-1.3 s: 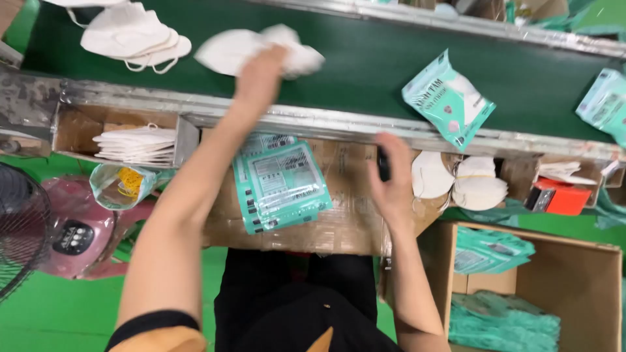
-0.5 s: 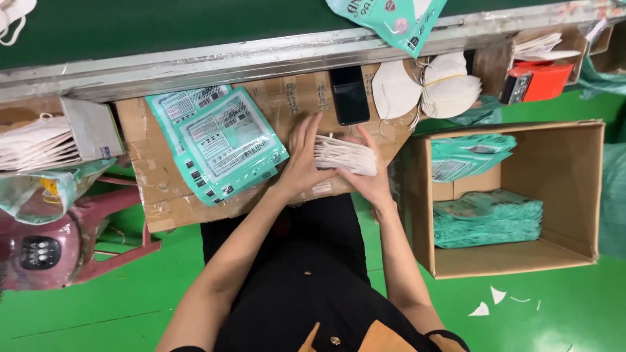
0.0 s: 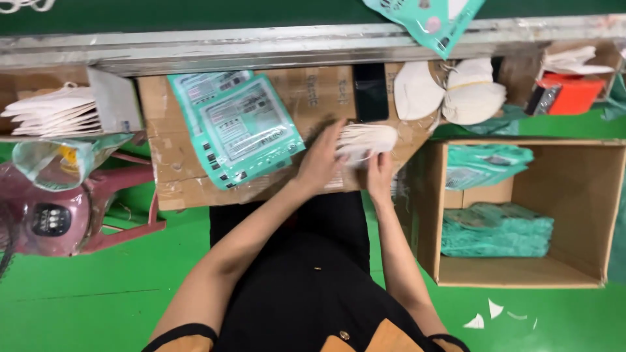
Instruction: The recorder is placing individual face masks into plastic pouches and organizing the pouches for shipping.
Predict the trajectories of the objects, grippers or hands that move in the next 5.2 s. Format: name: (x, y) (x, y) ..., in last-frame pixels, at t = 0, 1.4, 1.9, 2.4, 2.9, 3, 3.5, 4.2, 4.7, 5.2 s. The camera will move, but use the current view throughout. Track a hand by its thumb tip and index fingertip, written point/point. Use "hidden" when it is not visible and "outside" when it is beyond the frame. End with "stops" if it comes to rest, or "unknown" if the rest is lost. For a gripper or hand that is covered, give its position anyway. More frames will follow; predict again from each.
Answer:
stack of white face masks: (366, 141) (291, 148) (269, 122) hidden hidden hidden hidden hidden hidden hidden
teal plastic mask pouch: (245, 127) (240, 96) (203, 82) (308, 133) (341, 187) (345, 190) (324, 198) (320, 253) (252, 197) outside
left hand: (348, 155)/(344, 119) (270, 154)/(266, 151) (251, 125)/(238, 108) (313, 188)/(316, 169) (266, 141)/(269, 124) (269, 144)/(276, 146) (288, 147)/(289, 143) (311, 183)/(305, 179) (231, 132)/(235, 124) (182, 121)/(162, 109)
right hand: (367, 153)/(369, 139) (294, 133)/(300, 120) (290, 147)/(286, 129) (333, 147)/(333, 135) (369, 137)/(380, 120) (369, 132)/(371, 126) (356, 140)/(357, 144) (327, 175)/(330, 169) (315, 167)/(326, 123) (294, 82)/(287, 73)

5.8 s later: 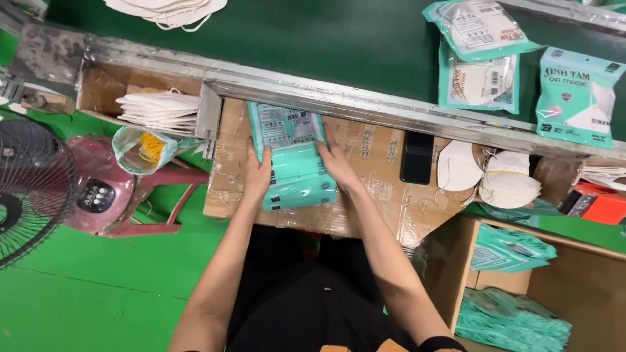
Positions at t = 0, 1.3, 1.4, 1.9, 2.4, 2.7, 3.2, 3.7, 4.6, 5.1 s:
stack of white face masks: (166, 10) (255, 13) (259, 2) (406, 207) (386, 210) (388, 205) (388, 206) (382, 173) (345, 175) (353, 177)
teal plastic mask pouch: (287, 135) (292, 143) (292, 143) (292, 143) (292, 143) (292, 143) (292, 143) (298, 140) (340, 142) (309, 157)
left hand: (267, 148)/(250, 135) (281, 61)/outside (275, 41)/outside (394, 206)/(415, 182) (389, 227)/(388, 174) (397, 225)/(392, 176) (388, 216)/(388, 185) (305, 156)/(306, 148) (341, 189)/(329, 176) (323, 210)/(321, 197)
right hand: (317, 140)/(328, 121) (361, 162)/(349, 150) (357, 162)/(346, 150) (403, 200)/(415, 178) (390, 222)/(431, 189) (389, 218)/(438, 185) (391, 221)/(418, 193) (402, 179)/(400, 168) (366, 175)/(371, 171) (353, 227)/(347, 213)

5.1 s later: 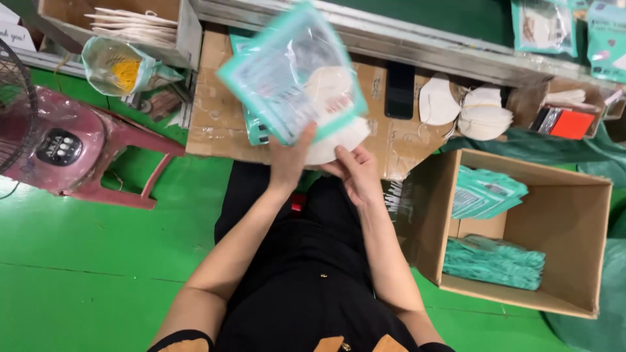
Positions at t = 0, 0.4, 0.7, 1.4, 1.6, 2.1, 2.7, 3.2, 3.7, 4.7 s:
teal plastic mask pouch: (293, 78) (344, 154) (353, 201) (366, 202) (360, 191) outside outside stops
stack of white face masks: outside outside outside outside outside outside (449, 69) (413, 122) (402, 121) (294, 83)
teal plastic mask pouch: (279, 72) (279, 72) (279, 72) (279, 72) (279, 72) (279, 72) (279, 72) (279, 72) (279, 72) (260, 65)
left hand: (311, 128)/(307, 120) (362, 221)/(363, 208) (348, 201)/(350, 192) (363, 174)/(360, 167) (361, 164)/(360, 154) outside (400, 124)/(426, 91) (384, 175)/(382, 116) (379, 153)/(370, 113) (279, 85)/(278, 84)
right hand: (340, 149)/(333, 140) (364, 179)/(373, 166) (370, 197)/(381, 189) (399, 179)/(401, 177) (393, 163)/(394, 161) (458, 12)/outside (399, 127)/(411, 99) (385, 161)/(428, 132) (399, 156)/(408, 144) (317, 89)/(319, 74)

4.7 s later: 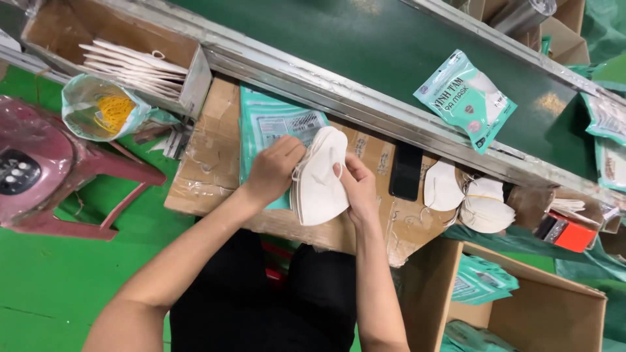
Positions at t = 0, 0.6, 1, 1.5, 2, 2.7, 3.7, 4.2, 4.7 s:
stack of white face masks: (321, 176) (336, 201) (350, 176) hidden hidden hidden hidden hidden hidden
teal plastic mask pouch: (284, 132) (343, 136) (319, 122) (354, 210) (399, 233) (417, 270) (486, 122) stops
left hand: (300, 158)/(299, 157) (320, 171)/(301, 142) (328, 180)/(326, 173) (371, 229)/(381, 209) (360, 218)/(366, 207) (403, 257)/(401, 249) unknown
right hand: (336, 164)/(340, 148) (364, 180)/(371, 171) (344, 206)/(339, 196) (383, 229)/(393, 214) (450, 240)/(449, 233) (452, 277)/(455, 283) (386, 268)/(397, 262) (342, 269)/(366, 261) (313, 287)/(322, 276)

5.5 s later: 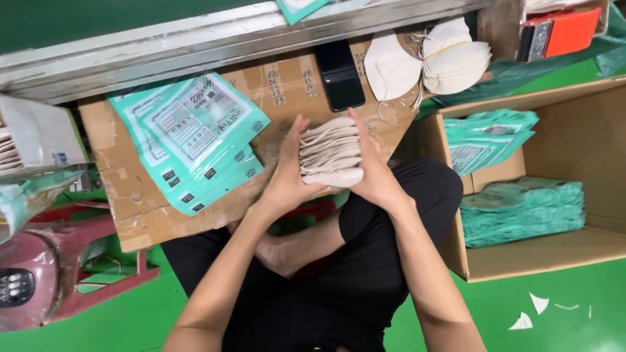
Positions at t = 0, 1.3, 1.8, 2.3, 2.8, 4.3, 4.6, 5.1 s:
stack of white face masks: (331, 153) (281, 138) (244, 168) (253, 153) (249, 104) hidden hidden hidden
teal plastic mask pouch: (198, 124) (159, 126) (161, 125) (179, 91) (219, 118) (184, 254) (178, 271) (225, 246)
left hand: (331, 185)/(297, 115) (199, 158)/(199, 145) (191, 148)/(183, 142) (226, 152)/(214, 135) (270, 190)/(266, 170) (165, 245)/(160, 238) (183, 250)/(175, 243) (221, 229)/(217, 220)
right hand: (330, 174)/(348, 115) (297, 133)/(297, 113) (248, 147)/(252, 139) (260, 128)/(268, 99) (275, 154)/(276, 134) (237, 212)/(245, 209) (224, 237)/(223, 229) (231, 238)/(233, 229)

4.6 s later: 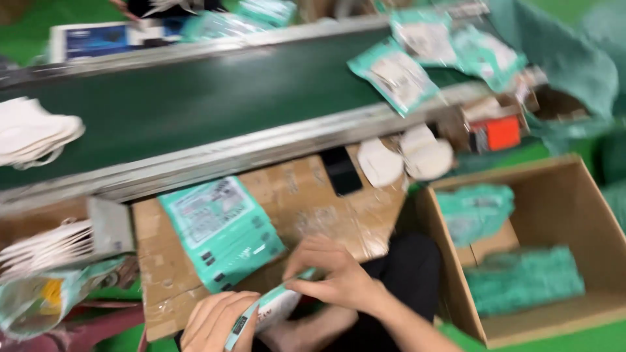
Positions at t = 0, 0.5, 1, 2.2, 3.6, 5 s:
teal plastic mask pouch: (269, 308) (279, 297) (297, 159) (417, 53) stops
stack of white face masks: (35, 132) (35, 132) (35, 132) (35, 132) (341, 218) (328, 223)
left hand: (256, 304)/(252, 296) (275, 291)/(272, 283) (237, 259)/(217, 232) (158, 223)/(161, 216) (339, 250)/(305, 193) (332, 238)/(297, 205)
right hand: (290, 287)/(290, 278) (297, 285)/(298, 277) (332, 163)/(327, 160) (239, 188)/(240, 171) (346, 236)/(358, 189) (349, 228)/(343, 209)

